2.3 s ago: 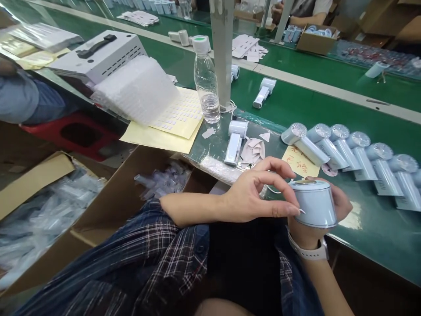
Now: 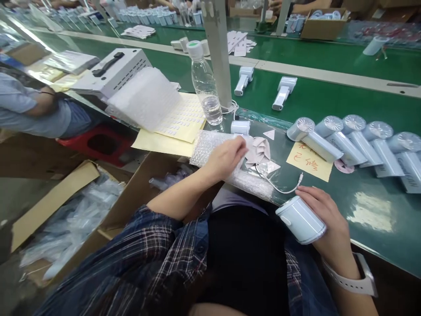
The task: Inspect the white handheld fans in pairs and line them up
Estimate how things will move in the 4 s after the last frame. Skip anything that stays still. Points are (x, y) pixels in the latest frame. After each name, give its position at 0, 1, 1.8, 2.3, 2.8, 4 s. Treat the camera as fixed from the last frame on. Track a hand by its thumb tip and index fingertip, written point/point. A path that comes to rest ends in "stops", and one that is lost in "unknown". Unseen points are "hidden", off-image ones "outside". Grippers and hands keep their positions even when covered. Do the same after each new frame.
pale blue handheld fan: (301, 219) (253, 147) (141, 167) hidden hidden hidden
bubble wrap bag: (214, 149) (196, 132) (138, 166) hidden hidden hidden
pale blue handheld fan: (284, 91) (284, 91) (283, 91) (258, 74) (301, 132) (272, 125)
pale blue handheld fan: (244, 79) (244, 79) (244, 79) (233, 74) (265, 139) (234, 135)
white charging cable: (282, 190) (282, 190) (282, 190) (282, 190) hidden (257, 189)
left hand: (242, 145)/(238, 149) (227, 130)/(236, 119) (119, 150)/(111, 137) (155, 140)/(159, 136) (277, 127)/(303, 138) (239, 133)/(266, 152)
right hand: (301, 206)/(295, 194) (246, 158)/(250, 146) (277, 88)/(279, 94) (251, 75)/(266, 87) (304, 168)/(306, 148) (262, 183)/(261, 200)

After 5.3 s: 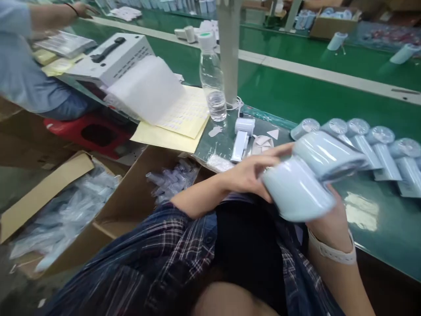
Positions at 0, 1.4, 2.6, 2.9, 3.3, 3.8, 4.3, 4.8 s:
pale blue handheld fan: (329, 158) (319, 171) (311, 172) (313, 178) (310, 178) (316, 183) (298, 181) (282, 195)
pale blue handheld fan: (296, 187) (273, 153) (270, 154) (273, 160) (270, 158) (271, 159) (259, 124) (288, 140)
left hand: (277, 200)/(287, 172) (280, 183)/(272, 162) (276, 172)/(270, 160) (281, 171)/(273, 155) (268, 159)/(266, 155) (269, 161)/(263, 160) (281, 166)/(260, 137) (284, 175)/(278, 140)
right hand: (290, 192)/(295, 174) (304, 187)/(299, 177) (304, 183)/(296, 177) (334, 179)/(293, 179) (314, 181)/(292, 177) (320, 193)/(297, 190) (303, 195)/(281, 190) (286, 204)/(274, 199)

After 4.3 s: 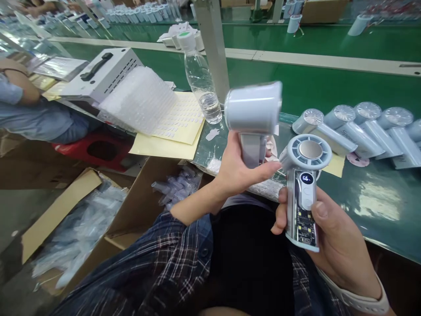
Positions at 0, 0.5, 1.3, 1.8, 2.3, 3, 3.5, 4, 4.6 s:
pale blue handheld fan: (305, 184) (289, 201) (288, 198) (290, 197) (286, 192) outside (298, 49) (266, 19) (266, 19)
pale blue handheld fan: (253, 121) (292, 134) (286, 133) (277, 127) (268, 132) (212, 134) (214, 131) (215, 128) (227, 145)
left hand: (283, 166)/(257, 135) (289, 175)/(278, 136) (291, 173)/(274, 135) (289, 174)/(269, 132) (289, 174)/(266, 132) (206, 131)/(218, 136) unknown
right hand: (313, 199)/(286, 193) (294, 209)/(280, 203) (284, 206)/(278, 199) (301, 201)/(276, 203) (291, 200)/(272, 200) (329, 44)/(331, 52) (295, 62)/(301, 57) (287, 21)/(291, 13) (237, 168)/(243, 153)

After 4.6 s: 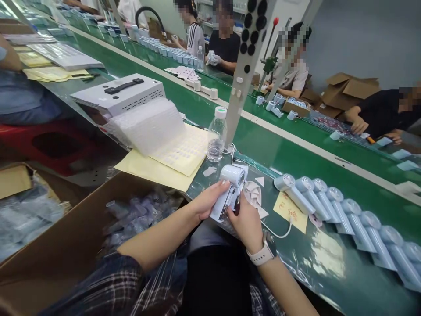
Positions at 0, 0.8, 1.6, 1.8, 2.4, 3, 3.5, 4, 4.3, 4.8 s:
pale blue handheld fan: (227, 189) (245, 192) (240, 201) (236, 198) (230, 203) (238, 217) (239, 227) (233, 227) (234, 223) (238, 198)
pale blue handheld fan: (238, 186) (269, 189) (261, 191) (254, 189) (250, 203) (252, 230) (253, 246) (246, 240) (252, 236) (291, 232)
white wiping cloth: (253, 193) hidden hidden hidden (275, 193) (272, 203) (255, 218) (239, 200) (261, 171) (263, 178)
white charging cable: (276, 235) (259, 245) (249, 251) (246, 251) (238, 174) stops
left hand: (231, 184)/(233, 187) (229, 186)/(256, 193) (221, 208)/(247, 210) (218, 194)/(242, 199) (217, 196)/(239, 214) (225, 206)/(241, 231) (234, 209)/(261, 235) (230, 209)/(240, 238) (219, 205)/(238, 237) (246, 203)/(253, 190)
right hand: (227, 209)/(233, 195) (260, 237)/(255, 233) (259, 227)/(255, 236) (255, 229)/(252, 243) (277, 197)/(273, 196) (266, 195)/(260, 196) (248, 219)/(236, 196) (233, 195)/(236, 204) (266, 168)/(269, 166) (274, 251)/(276, 235)

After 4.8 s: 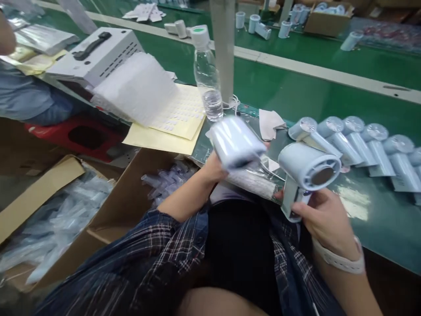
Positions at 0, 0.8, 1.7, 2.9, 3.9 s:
pale blue handheld fan: (234, 145) (270, 149) (262, 148) (302, 138) (290, 133)
pale blue handheld fan: (304, 176) (309, 169) (302, 176) (288, 195) (290, 191)
left hand: (241, 146)/(254, 136) (277, 178)/(271, 160) (271, 167)/(264, 163) (300, 183)/(281, 149) (297, 181)/(286, 146)
right hand: (282, 195)/(286, 181) (299, 187)/(289, 176) (301, 184)/(288, 180) (283, 195)/(276, 194) (285, 197)/(273, 195)

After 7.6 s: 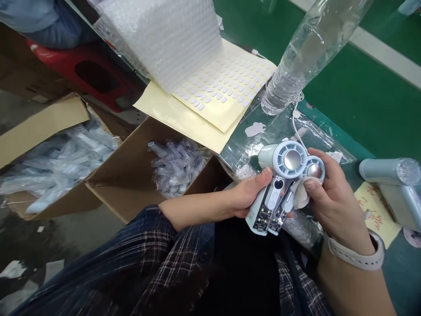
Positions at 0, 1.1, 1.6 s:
pale blue handheld fan: (278, 178) (278, 182) (296, 188)
pale blue handheld fan: (296, 189) (297, 190) (359, 194)
white wiping cloth: (302, 193) (298, 200) (420, 153)
left hand: (262, 168)/(280, 197) (260, 169)/(286, 197) (288, 195)/(297, 205)
right hand: (301, 174)/(304, 152) (294, 177)/(304, 157) (367, 191)/outside

